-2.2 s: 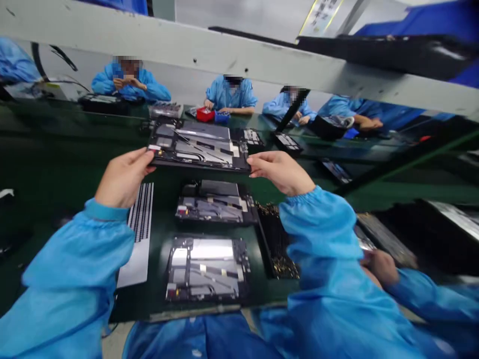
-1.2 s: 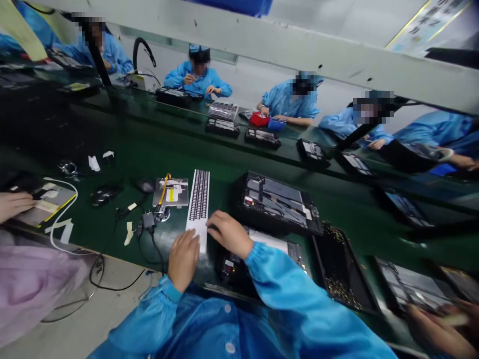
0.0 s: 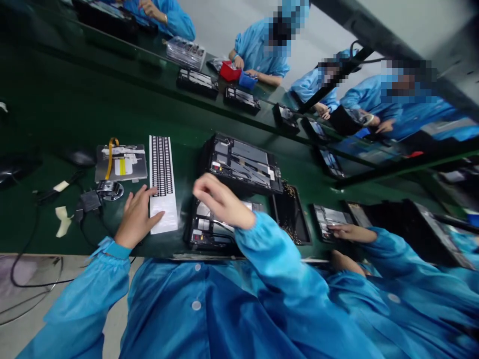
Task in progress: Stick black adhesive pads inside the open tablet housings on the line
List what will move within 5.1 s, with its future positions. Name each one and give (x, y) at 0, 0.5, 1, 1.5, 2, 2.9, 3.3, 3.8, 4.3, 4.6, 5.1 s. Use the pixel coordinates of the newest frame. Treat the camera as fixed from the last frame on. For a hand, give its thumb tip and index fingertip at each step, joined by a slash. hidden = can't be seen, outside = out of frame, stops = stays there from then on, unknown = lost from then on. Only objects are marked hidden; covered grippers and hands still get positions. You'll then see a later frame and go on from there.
left hand: (162, 210)/(159, 193) (215, 258)/(224, 250) (212, 257)/(223, 249) (214, 255)/(222, 248) (218, 252)/(223, 244) (218, 252)/(222, 248) (156, 210)/(159, 191) (156, 207)/(158, 188) (211, 244)/(219, 233) (242, 256)/(250, 250) (244, 254)/(250, 249)
right hand: (193, 196)/(191, 200) (237, 253)/(234, 252) (227, 246)/(223, 246) (226, 246)/(223, 246) (231, 249)/(231, 243) (228, 257)/(225, 248) (174, 211)/(170, 208) (162, 194)/(161, 195) (267, 250)/(264, 250) (261, 249)/(257, 249) (258, 247)/(255, 248)

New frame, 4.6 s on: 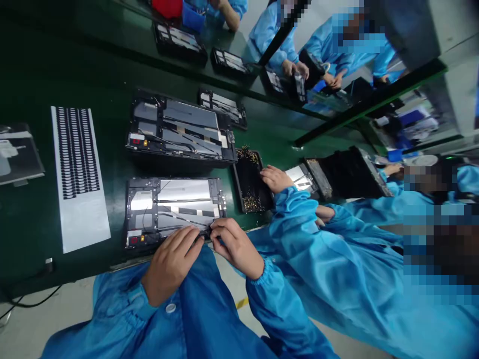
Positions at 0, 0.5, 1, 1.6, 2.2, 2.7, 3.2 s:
open black tablet housing: (176, 211) (176, 211) (176, 211) (176, 211) (176, 211) (176, 211) (181, 233)
left hand: (194, 251)/(203, 241) (196, 248)/(204, 239) (198, 246)/(207, 236) (203, 238)/(206, 236) (202, 240)/(208, 234) (184, 239)/(185, 220) (133, 257)/(101, 226)
right hand: (213, 238)/(209, 239) (211, 235)/(208, 237) (217, 238)/(215, 233) (216, 234)/(214, 235) (218, 237)/(213, 233) (222, 237)/(222, 218) (235, 230)/(230, 213)

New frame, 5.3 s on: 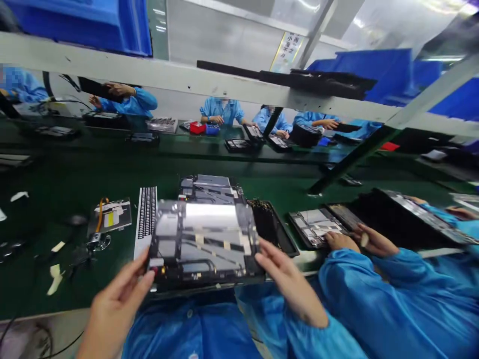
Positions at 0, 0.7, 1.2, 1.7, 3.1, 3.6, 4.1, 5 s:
open black tablet housing: (210, 188) (209, 188) (197, 155) (162, 170) stops
stack of black tablet housings: (210, 196) (209, 202) (203, 182) (154, 161) stops
right hand: (257, 248)/(249, 232) (243, 196)/(234, 202) (222, 166)/(216, 168) (231, 161)/(226, 164) (174, 226)/(174, 230) (203, 273)/(199, 275) (202, 271)/(199, 274) (207, 272)/(203, 270)

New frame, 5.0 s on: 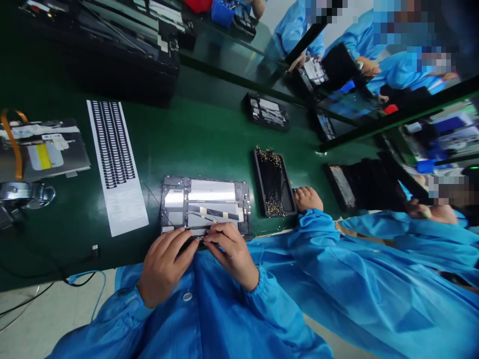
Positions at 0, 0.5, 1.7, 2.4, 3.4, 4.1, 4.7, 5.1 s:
left hand: (190, 251)/(198, 243) (187, 252)/(198, 243) (110, 208)/(96, 182) (165, 241)/(172, 225) (223, 249)/(230, 240) (225, 247)/(233, 238) (231, 240)/(234, 234) (235, 235)/(235, 236)
right hand: (207, 242)/(203, 240) (208, 241)/(203, 240) (111, 193)/(116, 193) (244, 240)/(240, 241) (238, 236)/(235, 239) (244, 239)/(242, 236) (242, 237)/(240, 237) (243, 236)/(240, 234)

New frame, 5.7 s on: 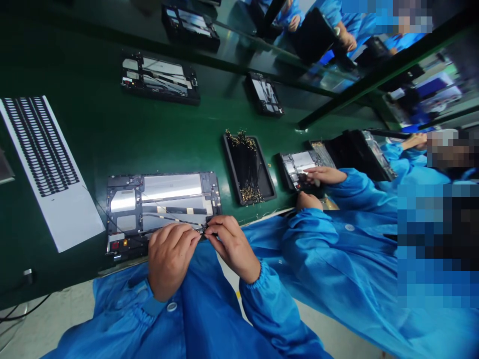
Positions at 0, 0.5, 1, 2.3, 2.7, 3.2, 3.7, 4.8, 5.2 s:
open black tablet housing: (163, 211) (163, 211) (163, 211) (163, 211) (169, 216) (167, 212) (166, 216) (158, 150) (158, 150)
open black tablet housing: (160, 79) (160, 79) (160, 79) (160, 79) (160, 79) (160, 79) (160, 79) (16, 61) (55, 55)
left hand: (198, 236)/(199, 236) (198, 236)/(200, 235) (198, 237)/(198, 237) (184, 246)/(189, 236) (130, 242)/(107, 216) (134, 241)/(102, 214) (106, 247)/(94, 219) outside unknown
right hand: (208, 235)/(204, 234) (208, 235)/(203, 233) (208, 236)/(203, 234) (207, 236)/(207, 226) (220, 224)/(213, 212) (198, 252)/(192, 241) (216, 227)/(213, 211) (77, 78)/(87, 83) (120, 67)/(131, 87)

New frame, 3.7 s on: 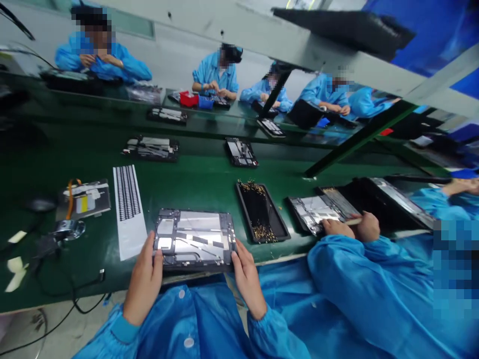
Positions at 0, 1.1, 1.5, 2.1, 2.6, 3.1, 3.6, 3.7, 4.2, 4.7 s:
open black tablet housing: (195, 240) (192, 191) stops
open black tablet housing: (152, 149) (131, 145) (152, 147) (193, 245) (199, 239) stops
left hand: (158, 252)/(152, 233) (113, 141)/(108, 138) unknown
right hand: (234, 255)/(231, 241) (154, 152)/(158, 154) (184, 152)/(185, 159) (204, 237)/(207, 227) (132, 221)/(134, 223) (156, 221)/(156, 225) (192, 268)/(188, 271) (190, 267)/(186, 270) (187, 265)/(185, 268) (190, 265)/(186, 265)

